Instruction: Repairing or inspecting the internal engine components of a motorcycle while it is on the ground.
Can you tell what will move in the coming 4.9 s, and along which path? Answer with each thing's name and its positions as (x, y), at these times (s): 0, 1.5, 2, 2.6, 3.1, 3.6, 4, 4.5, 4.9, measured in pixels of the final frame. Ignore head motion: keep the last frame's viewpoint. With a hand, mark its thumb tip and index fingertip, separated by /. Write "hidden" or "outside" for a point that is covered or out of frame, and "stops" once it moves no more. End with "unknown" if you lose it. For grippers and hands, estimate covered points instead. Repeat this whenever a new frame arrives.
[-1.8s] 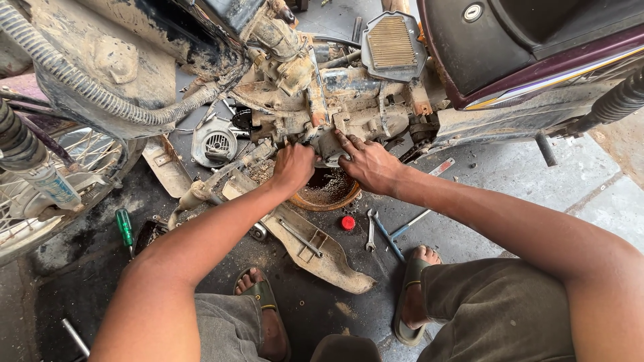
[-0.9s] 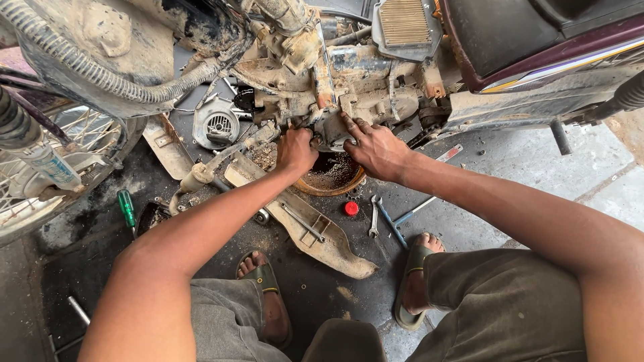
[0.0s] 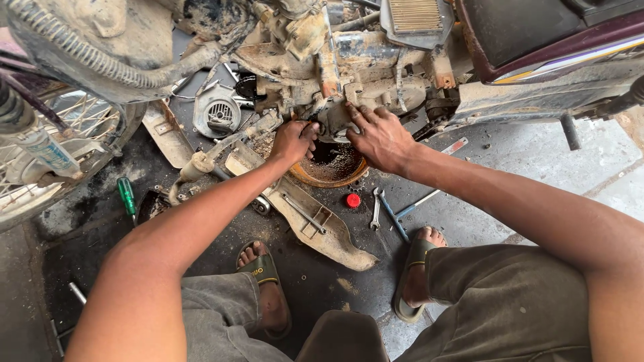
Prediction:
left hand: (317, 130)/(312, 129) (311, 126)/(313, 124) (304, 124)/(303, 122) stops
right hand: (360, 142)/(352, 129) (336, 132)/(341, 128) (339, 131)/(327, 131) (330, 120)/(349, 128) (343, 137)/(351, 134) (344, 126)/(345, 127) (333, 126)/(343, 133) (344, 125)/(350, 127) (346, 121)/(356, 125)

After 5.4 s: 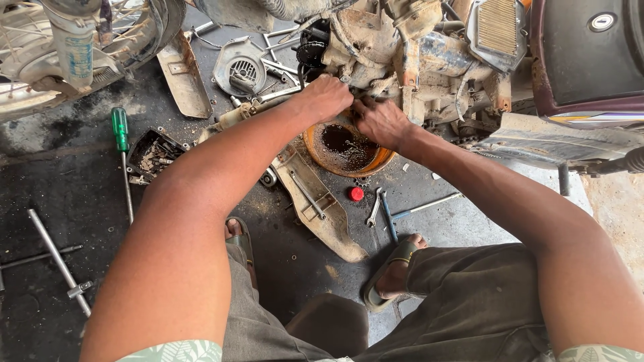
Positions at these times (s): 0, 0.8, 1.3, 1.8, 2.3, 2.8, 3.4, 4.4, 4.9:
left hand: (331, 98)/(328, 101) (332, 100)/(330, 102) (330, 100)/(328, 103) (326, 99)/(326, 99) (326, 98)/(325, 100) (327, 98)/(324, 100) (324, 98)/(326, 101) (316, 103)/(317, 104) (315, 96)/(317, 99)
right hand: (370, 116)/(372, 118) (362, 113)/(365, 121) (369, 108)/(370, 115) (367, 108)/(369, 112) (360, 114)/(369, 114) (362, 113)/(373, 116) (360, 115)/(365, 122) (352, 114)/(359, 114) (353, 109)/(343, 105)

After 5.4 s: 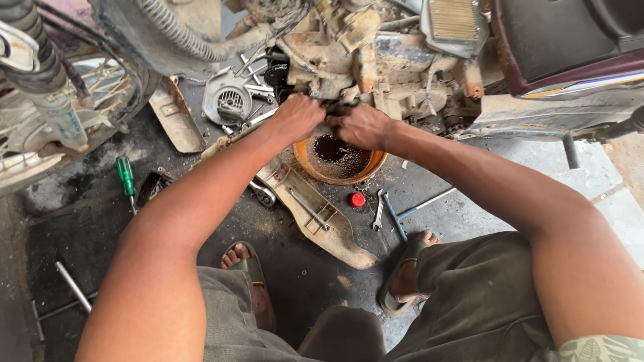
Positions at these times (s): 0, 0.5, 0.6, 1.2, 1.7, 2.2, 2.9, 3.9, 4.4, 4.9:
left hand: (305, 114)/(307, 117) (301, 114)/(305, 118) (304, 114)/(305, 120) (303, 115)/(304, 118) (300, 114)/(304, 119) (313, 117)/(322, 102) (318, 115)/(313, 116) (310, 115)/(309, 123) (328, 117)/(313, 126) (314, 122)/(316, 116)
right hand: (348, 126)/(344, 124) (335, 122)/(349, 126) (341, 121)/(355, 126) (342, 126)/(346, 126) (334, 127)/(341, 133) (374, 116)/(358, 106) (369, 130)/(357, 116) (371, 137)/(361, 121) (373, 139)/(359, 123) (376, 139)/(359, 124)

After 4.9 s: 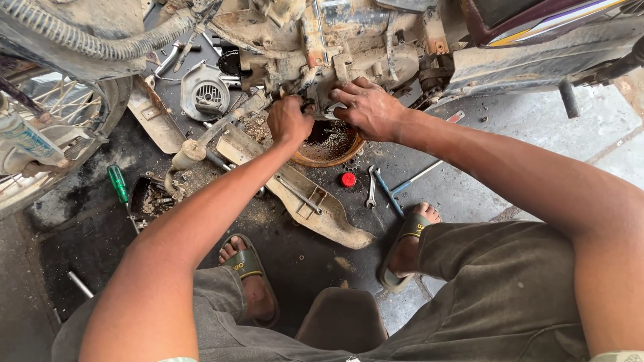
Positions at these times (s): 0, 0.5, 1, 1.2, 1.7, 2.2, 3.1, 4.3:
left hand: (298, 118)/(299, 111) (304, 111)/(307, 105) (304, 111)/(301, 115) (308, 107)/(303, 123) (310, 115)/(307, 122) (293, 114)/(296, 120) (309, 112)/(307, 113) (320, 102)/(315, 121)

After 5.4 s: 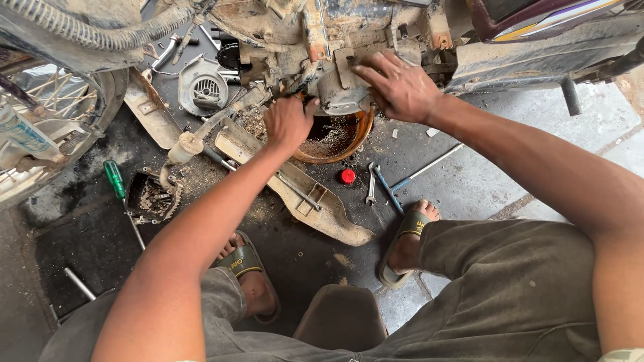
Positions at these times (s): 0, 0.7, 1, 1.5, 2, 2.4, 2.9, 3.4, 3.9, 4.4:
left hand: (311, 102)/(298, 117) (311, 98)/(297, 113) (294, 100)/(292, 111) (305, 98)/(304, 113) (309, 100)/(305, 110) (316, 99)/(318, 112) (318, 107)/(317, 117) (317, 108)/(319, 117) (313, 109)/(310, 117) (312, 102)/(316, 120)
right hand: (371, 88)/(356, 67) (418, 180)/(409, 167) (417, 175)/(407, 163) (395, 174)/(384, 161) (387, 164)/(377, 156) (384, 172)/(373, 161) (388, 174)/(377, 164) (383, 174)/(372, 164) (400, 177)/(387, 167) (387, 178)/(375, 168)

